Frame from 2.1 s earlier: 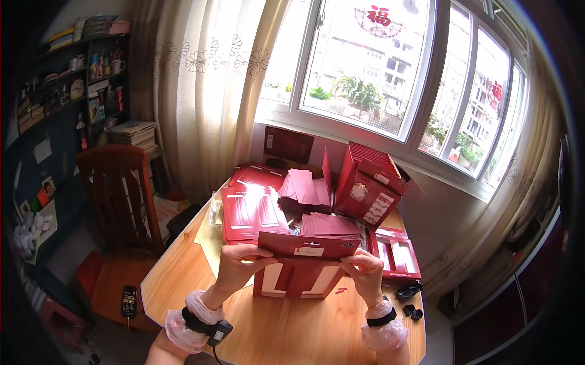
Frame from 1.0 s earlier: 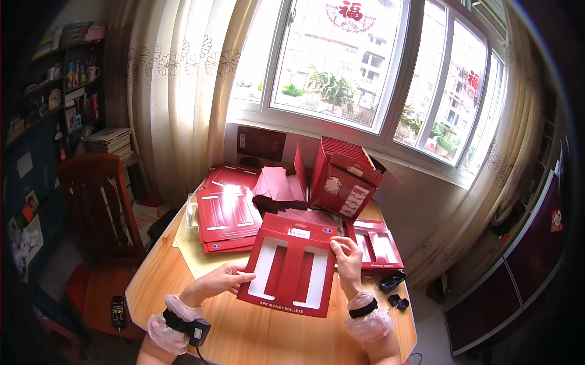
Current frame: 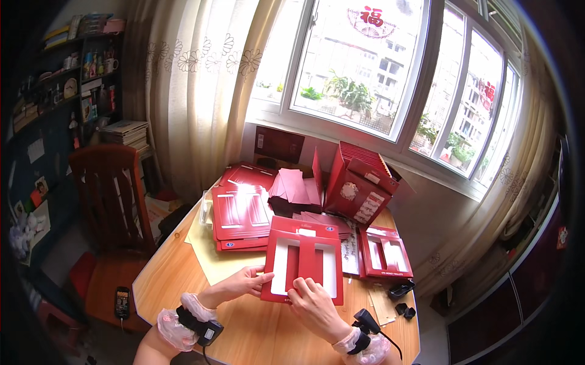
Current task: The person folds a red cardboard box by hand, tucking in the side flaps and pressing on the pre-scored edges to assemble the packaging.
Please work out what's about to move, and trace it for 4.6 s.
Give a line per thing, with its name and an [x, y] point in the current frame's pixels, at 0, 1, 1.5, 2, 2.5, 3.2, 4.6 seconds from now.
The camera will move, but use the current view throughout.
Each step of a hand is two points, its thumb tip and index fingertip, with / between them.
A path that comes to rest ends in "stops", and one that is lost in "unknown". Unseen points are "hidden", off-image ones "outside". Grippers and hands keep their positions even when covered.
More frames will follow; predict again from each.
assembled red money wallet box: [304, 263] [382, 249] stops
flat red die-cut cardboard box: [243, 210] [243, 210] [243, 210] [242, 213] [240, 213] [240, 213] [302, 297]
left hand: [271, 271]/[278, 271] [234, 250]/[229, 229] [232, 246]/[224, 226] [223, 237]/[216, 224] [228, 241]/[212, 225] [218, 235]/[218, 225] [271, 267]/[270, 252]
right hand: [293, 300]/[294, 292] [381, 258]/[380, 260] [338, 276]/[340, 267] [326, 281]/[329, 273] [317, 286]/[320, 278] [315, 289]/[317, 284] [329, 267]/[322, 257]

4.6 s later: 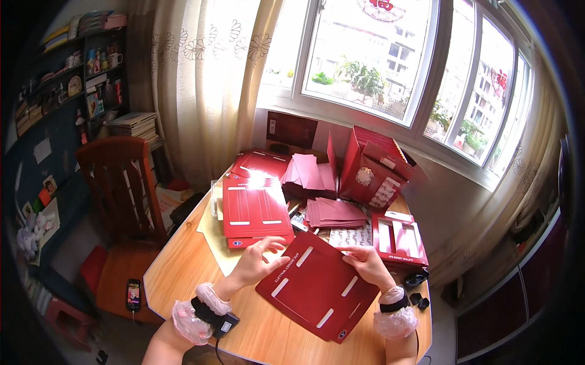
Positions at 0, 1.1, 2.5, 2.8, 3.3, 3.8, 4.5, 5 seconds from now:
flat red die-cut cardboard box: [317, 287] [297, 261] [304, 287] [304, 286] [305, 284] [304, 284] [305, 284] [302, 290]
left hand: [286, 256]/[284, 240] [275, 249]/[274, 237] [292, 304]/[292, 297] [294, 297]/[294, 287] [294, 291]/[286, 279] [295, 288]/[287, 272] [286, 292]/[287, 278] [295, 300]/[287, 290]
right hand: [344, 255]/[337, 246] [327, 285]/[328, 272] [310, 306]/[312, 301] [312, 300]/[308, 290] [314, 296]/[303, 281] [317, 304]/[299, 292] [333, 304]/[321, 298] [313, 300]/[310, 286]

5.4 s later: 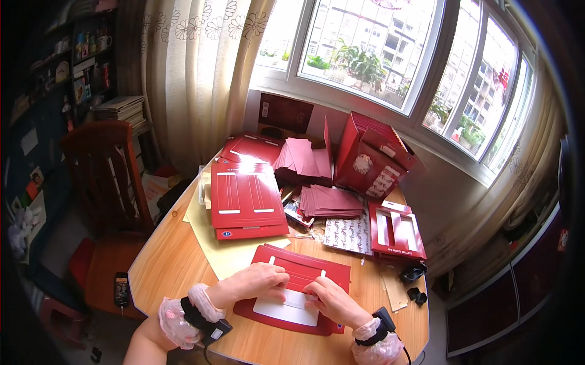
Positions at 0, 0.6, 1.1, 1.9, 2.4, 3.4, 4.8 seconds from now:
flat red die-cut cardboard box: [294, 287] [294, 288] [291, 288] [287, 289] [291, 288] [315, 265] [292, 277]
left hand: [285, 296]/[277, 285] [277, 301]/[286, 296] [284, 308]/[275, 297] [277, 303]/[271, 288] [270, 302]/[261, 289] [273, 245]/[258, 219] [256, 253]/[259, 233]
right hand: [308, 302]/[308, 289] [305, 307]/[303, 302] [301, 315]/[299, 312] [312, 322]/[306, 299] [323, 318]/[321, 312] [349, 259]/[349, 253] [321, 284]/[326, 276]

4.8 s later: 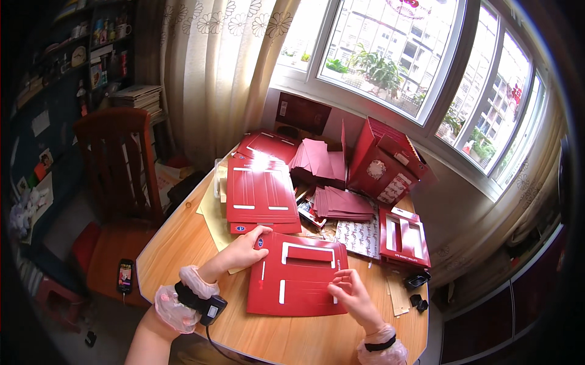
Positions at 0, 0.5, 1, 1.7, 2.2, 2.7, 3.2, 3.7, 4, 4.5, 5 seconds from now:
flat red die-cut cardboard box: [300, 275] [299, 276] [290, 276] stops
left hand: [266, 249]/[270, 230] [265, 249]/[267, 230] [271, 259]/[264, 229] [299, 310]/[305, 282] [295, 299]/[296, 285] [294, 290]/[287, 282] [285, 281]/[284, 266] [282, 282]/[285, 266] [282, 282]/[285, 265] [291, 283]/[288, 270] [292, 283]/[289, 271]
right hand: [329, 283]/[334, 276] [335, 285]/[338, 275] [331, 291]/[333, 275] [338, 283]/[338, 270] [306, 306]/[312, 288] [311, 292]/[311, 284] [307, 280]/[308, 269] [305, 294]/[288, 281] [322, 292]/[308, 284] [328, 291]/[320, 287] [310, 284]/[309, 275]

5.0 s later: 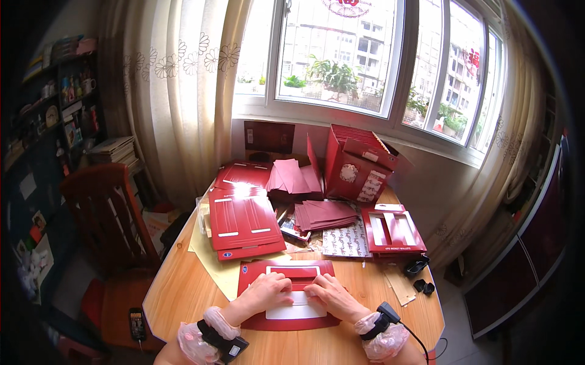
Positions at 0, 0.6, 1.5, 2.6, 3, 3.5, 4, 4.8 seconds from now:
left hand: [293, 299]/[287, 288] [289, 301]/[288, 289] [288, 308]/[278, 298] [278, 313]/[291, 310] [277, 313]/[292, 309] [271, 313]/[289, 312] [277, 317]/[287, 314] [284, 313]/[278, 304]
right hand: [310, 296]/[307, 288] [310, 298]/[310, 290] [301, 307]/[304, 299] [307, 313]/[309, 312] [310, 316]/[309, 314] [310, 318]/[309, 315] [311, 317]/[307, 312] [309, 321]/[304, 309]

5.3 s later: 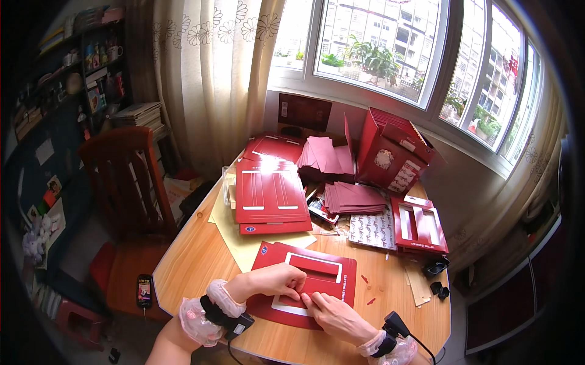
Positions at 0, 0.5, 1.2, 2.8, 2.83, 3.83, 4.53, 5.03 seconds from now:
flat red die-cut cardboard box: [301, 284] [301, 283] [301, 284] [300, 281] [300, 280] [319, 274] [331, 270] [341, 266]
left hand: [299, 297]/[296, 287] [289, 294]/[279, 281] [283, 292]/[274, 280] [280, 239]/[267, 225] [280, 238]/[266, 224] [293, 249]/[287, 226] [310, 304]/[314, 285] [309, 296]/[319, 277]
right hand: [318, 311]/[308, 290] [331, 313]/[327, 292] [334, 314]/[333, 300] [319, 306]/[319, 291] [319, 306]/[319, 291] [307, 313]/[309, 296] [321, 305]/[322, 288] [320, 301]/[323, 283]

